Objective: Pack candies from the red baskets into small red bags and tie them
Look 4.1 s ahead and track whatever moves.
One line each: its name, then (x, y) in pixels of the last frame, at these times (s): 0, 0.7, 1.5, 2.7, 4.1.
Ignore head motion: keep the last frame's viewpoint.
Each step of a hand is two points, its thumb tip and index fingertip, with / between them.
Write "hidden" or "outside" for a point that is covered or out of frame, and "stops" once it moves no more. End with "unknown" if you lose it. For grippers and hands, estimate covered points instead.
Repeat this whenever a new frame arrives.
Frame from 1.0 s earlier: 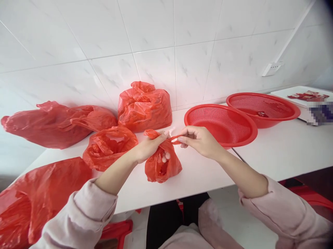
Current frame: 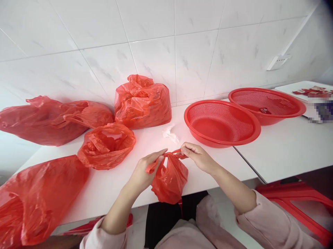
small red plastic bag: (169, 178) (165, 184) (169, 176) (164, 177) (160, 181)
left hand: (160, 159)/(167, 153) (157, 166)/(161, 178) (172, 168)/(172, 161) (153, 156)/(156, 167) (156, 165)/(152, 163)
right hand: (182, 148)/(184, 155) (173, 151)/(175, 151) (135, 142)/(126, 151) (164, 161)/(157, 160) (159, 168)/(159, 170)

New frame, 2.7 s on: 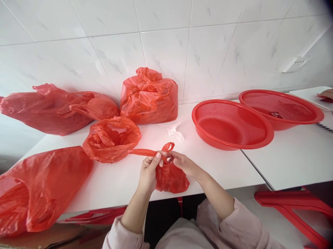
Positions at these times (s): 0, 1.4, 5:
left hand: (160, 153)/(163, 164) (163, 163)/(159, 161) (200, 137)/(192, 132)
right hand: (171, 159)/(164, 157) (166, 166)/(166, 168) (277, 114)/(282, 118)

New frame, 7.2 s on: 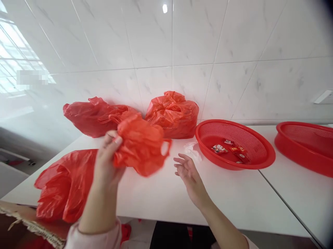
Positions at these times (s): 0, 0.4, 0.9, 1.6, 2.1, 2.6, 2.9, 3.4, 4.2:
small red plastic bag: (142, 145) (186, 171) (205, 198) (189, 200) (187, 188) (190, 190) (187, 192) (205, 192) (221, 200)
left hand: (120, 138)/(117, 142) (160, 177)/(155, 180) (204, 199)/(201, 181) (166, 177)/(167, 176) (177, 188)/(176, 184) (177, 188)/(181, 181) (162, 181)/(160, 179) (190, 192)/(194, 191) (192, 191)/(198, 191)
right hand: (178, 167)/(176, 157) (220, 170)/(214, 169) (202, 205)/(195, 204) (219, 192)/(216, 195) (203, 184)/(199, 162) (195, 188)/(191, 180) (213, 204)/(207, 196) (216, 207)/(202, 189) (225, 155)/(213, 145)

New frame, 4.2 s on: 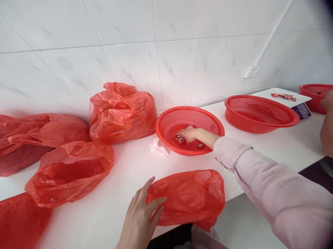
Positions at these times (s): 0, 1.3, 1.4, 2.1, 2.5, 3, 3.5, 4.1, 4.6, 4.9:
small red plastic bag: (186, 198) (181, 189) (182, 190) (176, 193) (177, 191) (180, 189) (178, 190) (177, 189) (177, 193) (178, 193)
red and white cartoon candy packet: (180, 138) (177, 183) stops
dark red square candy packet: hidden (203, 140) (203, 140) (190, 165) stops
small wrapped candy: (200, 145) (200, 145) (200, 145) (200, 145) (202, 144) (190, 134) (192, 190) stops
red and gold wrapped candies: (196, 134) (196, 134) (196, 134) (196, 134) (196, 134) (195, 133) (194, 131) (191, 128) (189, 161) (193, 179)
left hand: (157, 202)/(163, 198) (153, 199)/(153, 177) (154, 203)/(153, 178) (157, 201)/(149, 175) unknown
right hand: (188, 144)/(177, 136) (197, 139)/(198, 135) (200, 143)/(199, 139) (192, 179)/(188, 167) (199, 143)/(195, 135) (189, 135)/(187, 137) (191, 130)/(187, 129) (190, 134)/(188, 131) (190, 165)/(184, 165) (188, 152)/(184, 152)

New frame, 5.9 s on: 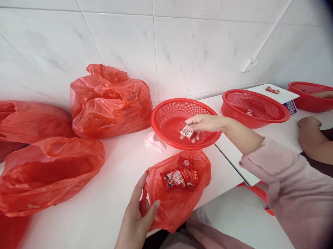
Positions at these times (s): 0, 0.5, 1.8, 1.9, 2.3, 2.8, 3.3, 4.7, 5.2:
small red plastic bag: (176, 188) (169, 191) (175, 192) stops
crumpled white tissue: (154, 142) (154, 142) (107, 182) (111, 183) (138, 158) (132, 180) (124, 212) (176, 186) (187, 167)
red candy packet with white label: (187, 131) (168, 188) (125, 187) (120, 187) (124, 192) (118, 189) (107, 225) (157, 192) (170, 187)
left hand: (159, 195)/(148, 173) (149, 201)/(133, 178) (104, 184)/(108, 190) (106, 185)/(111, 191) (109, 193)/(114, 199) (115, 195)/(119, 200) (128, 197)/(132, 198) (155, 196)/(156, 204) (158, 191)/(158, 200)
right hand: (185, 132)/(181, 136) (166, 184)/(161, 180) (107, 186)/(108, 172) (109, 192)/(110, 174) (138, 158)/(139, 158) (127, 183)/(127, 180) (123, 222)/(114, 190) (171, 189)/(160, 173) (186, 176)/(176, 155)

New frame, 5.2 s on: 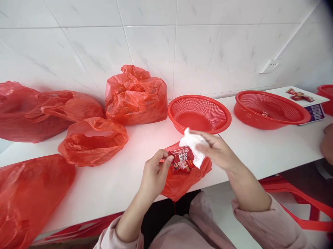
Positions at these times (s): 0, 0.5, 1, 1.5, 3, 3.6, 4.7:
small red plastic bag: (183, 173) (183, 173) (182, 167) (177, 170) (179, 164) stops
crumpled white tissue: (194, 145) (219, 144) (206, 169) (203, 169) (185, 149) (190, 152) (192, 161)
red candy packet with white label: (180, 155) (179, 155) (181, 162) (182, 169) hidden hidden hidden
left hand: (171, 156)/(170, 164) (177, 153)/(175, 158) (186, 153)/(187, 155) (181, 172)/(185, 158) (189, 153)/(191, 153) (193, 157)/(195, 152) (189, 155)/(185, 149)
right hand: (193, 147)/(186, 134) (213, 146)/(209, 142) (201, 169)/(207, 175) (198, 170)/(201, 171) (190, 156)/(182, 146) (198, 153)/(189, 144) (188, 157)/(190, 170)

